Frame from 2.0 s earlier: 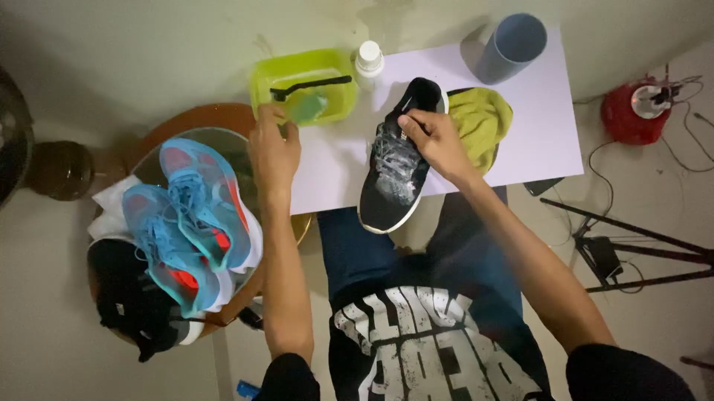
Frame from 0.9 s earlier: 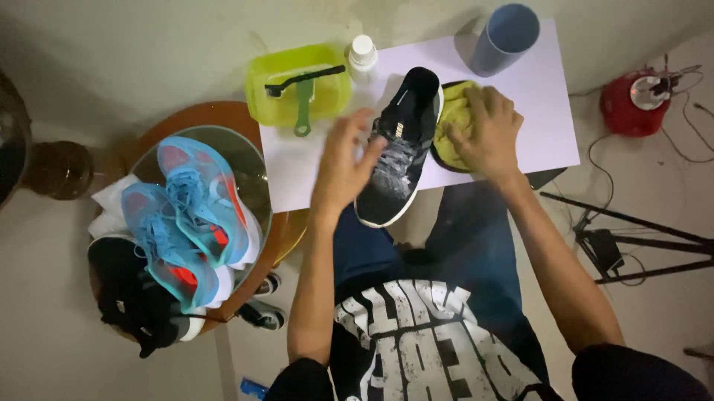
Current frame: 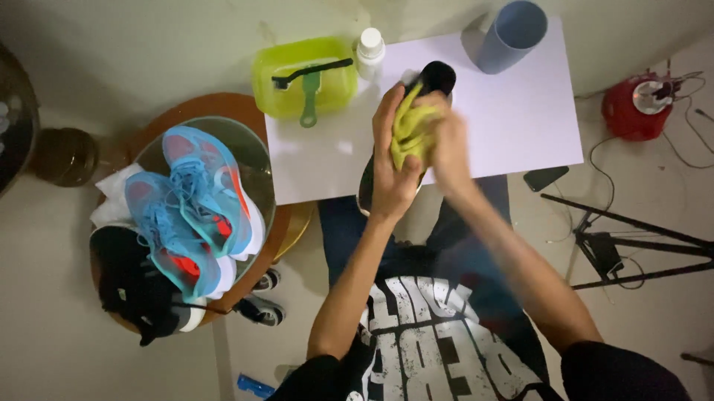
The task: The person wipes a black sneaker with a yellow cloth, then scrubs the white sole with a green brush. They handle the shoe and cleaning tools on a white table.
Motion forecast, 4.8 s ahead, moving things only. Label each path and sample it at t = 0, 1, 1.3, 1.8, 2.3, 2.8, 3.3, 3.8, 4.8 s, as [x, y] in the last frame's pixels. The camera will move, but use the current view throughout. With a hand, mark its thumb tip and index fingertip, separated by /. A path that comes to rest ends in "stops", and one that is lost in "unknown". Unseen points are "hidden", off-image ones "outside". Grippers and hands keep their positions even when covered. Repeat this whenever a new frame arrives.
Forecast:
yellow cloth with black backing: [413, 131] [333, 83] [297, 47] [291, 37] [295, 39] [292, 41] [287, 51] [287, 48] [284, 43]
left hand: [414, 160]/[398, 92] [335, 58]/[342, 47] [270, 9]/outside [260, 11]/outside [265, 9]/[280, 2] [262, 13]/[282, 9] [258, 19]/[284, 18] [252, 18]/[280, 17] [277, 14]/[290, 27]
right hand: [443, 113]/[410, 105] [360, 46]/[342, 58] [302, 3]/[287, 30] outside/[298, 33] [290, 13]/[308, 42] [291, 18]/[302, 47] [279, 31]/[292, 53] [265, 2]/[267, 26] [278, 8]/[259, 37]

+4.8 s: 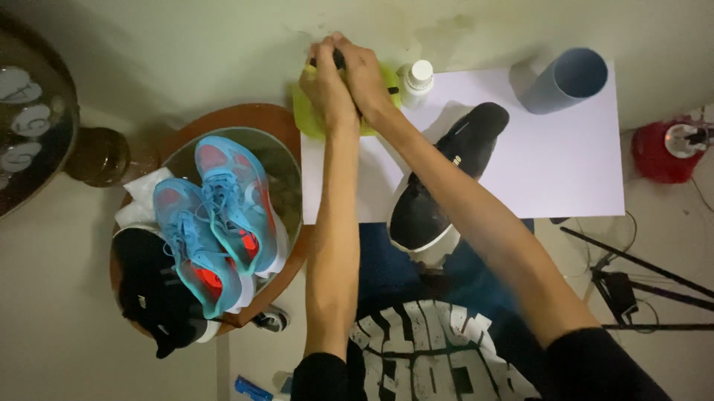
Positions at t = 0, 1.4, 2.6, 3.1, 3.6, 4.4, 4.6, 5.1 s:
black sneaker with white sole: [453, 170] [453, 170] [445, 166] [445, 185] [442, 171] [439, 169] stops
yellow cloth with black backing: [337, 69] [383, 80] [442, 183] [436, 166] [440, 178] [440, 199] [431, 187] [440, 203]
left hand: [334, 41]/[343, 53] [361, 70]/[354, 51] [461, 201]/[466, 193] [416, 172]/[413, 167] [432, 193]/[443, 187] [464, 223]/[456, 214] [426, 189]/[425, 185] [439, 214]/[450, 201]
right hand: [335, 34]/[310, 60] [374, 48]/[395, 52] [455, 131]/[454, 127] [450, 136]/[447, 146] [448, 143]/[445, 153] [445, 161]/[462, 174] [458, 158]/[458, 172] [449, 149]/[448, 161]

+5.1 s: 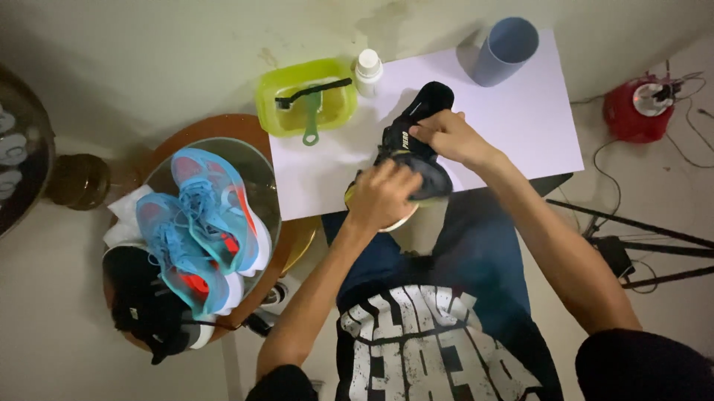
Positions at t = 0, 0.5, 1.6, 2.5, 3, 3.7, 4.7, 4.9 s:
black sneaker with white sole: [405, 149] [407, 147] [411, 148] [422, 140] stops
yellow cloth with black backing: [408, 183] [399, 169] [357, 195] [366, 99] [346, 84] [356, 76] [370, 51] [355, 55]
left hand: [409, 194]/[417, 179] [411, 184]/[408, 171] [382, 192]/[379, 181] [344, 65]/[327, 105] [284, 47]/[295, 27] [287, 80]/outside [379, 44]/[370, 6] [366, 66]/[358, 1]
right hand: [412, 131]/[415, 143] [412, 126]/[412, 137] [425, 125]/[426, 139] [407, 76]/[393, 57] [416, 116]/[387, 72] [467, 59]/[460, 18] [378, 25]/[377, 30] [385, 37]/[359, 27]

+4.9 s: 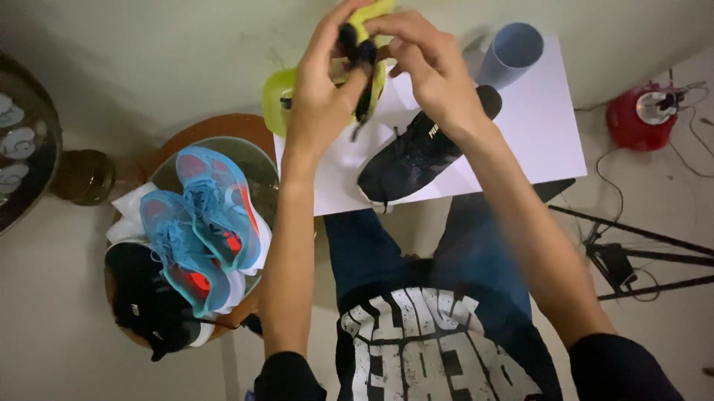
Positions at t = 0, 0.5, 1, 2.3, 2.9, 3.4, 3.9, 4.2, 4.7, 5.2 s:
yellow cloth with black backing: [364, 56] [375, 85] [333, 88] [312, 94] [299, 94] [310, 91] [296, 94] [295, 90] [297, 89] [304, 94]
left hand: [374, 67]/[369, 3] [356, 79]/[356, 21] [355, 57]/[330, 37] [289, 101]/[286, 48] [285, 102]/[300, 94] [285, 88]/[293, 62] [280, 106]/[297, 90] [294, 107]/[293, 77] [273, 97]/[280, 58] [283, 104]/[283, 98]
right hand: [395, 39]/[369, 29] [364, 122]/[359, 114] [355, 46]/[310, 24] [284, 73]/[306, 92] [310, 81]/[295, 77] [300, 85]/[322, 80] [305, 92]/[287, 78] [302, 100]/[299, 86] [292, 83]/[313, 89] [321, 102]/[327, 97]

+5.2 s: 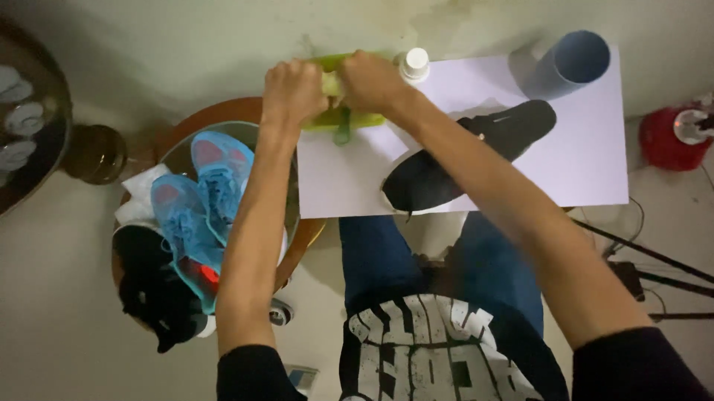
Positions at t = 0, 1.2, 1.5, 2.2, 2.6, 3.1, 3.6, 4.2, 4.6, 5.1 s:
yellow cloth with black backing: [331, 85] [320, 74] [316, 79] [320, 84] [319, 73] [331, 86] [331, 85] [328, 82] stops
left hand: [308, 94]/[308, 87] [312, 89]/[327, 63] [321, 103]/[314, 91] [320, 111]/[314, 68] [311, 96]/[311, 40] [303, 68]/[317, 57] [307, 98]/[310, 92] [319, 96]/[323, 94] [325, 101]/[328, 95] [331, 101]/[328, 94]
right hand: [350, 95]/[356, 90] [337, 76]/[313, 50] [334, 78]/[309, 62] [341, 83]/[336, 88] [327, 72]/[326, 68] [326, 86]/[345, 88] [351, 95]/[354, 92] [353, 84]/[349, 76] stops

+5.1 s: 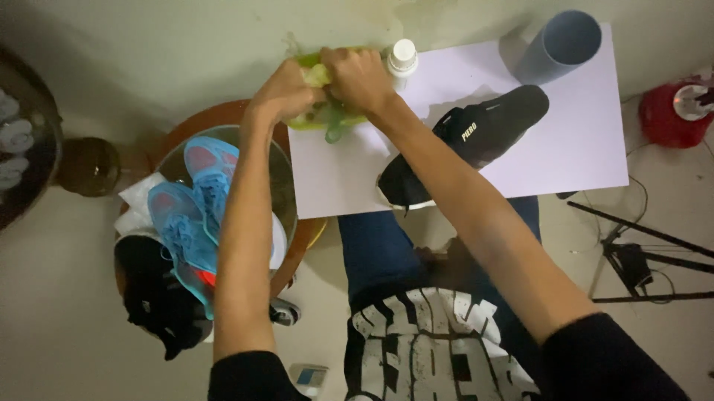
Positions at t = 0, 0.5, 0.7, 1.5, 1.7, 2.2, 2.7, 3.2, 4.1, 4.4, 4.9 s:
yellow cloth with black backing: [317, 76] [319, 70] [317, 73] [307, 79] [313, 67] [329, 91] [319, 76] [312, 68] [310, 71] [308, 73] [314, 75]
left hand: [321, 98]/[317, 92] [308, 79]/[306, 67] [310, 85]/[307, 57] [315, 96]/[306, 42] [297, 82]/[295, 40] [287, 59]/[301, 75] [301, 91]/[297, 82] [305, 87]/[303, 87] [320, 97]/[323, 88] [322, 94]/[319, 86] [304, 84]/[306, 64]
right hand: [342, 74]/[338, 69] [340, 76]/[325, 54] [326, 80]/[309, 51] [312, 91]/[294, 66] [306, 70]/[318, 82] [312, 86]/[338, 92] [343, 84]/[334, 81] [337, 74]/[332, 64] [330, 69]/[326, 63] [329, 67]/[329, 64] [324, 81]/[328, 64]

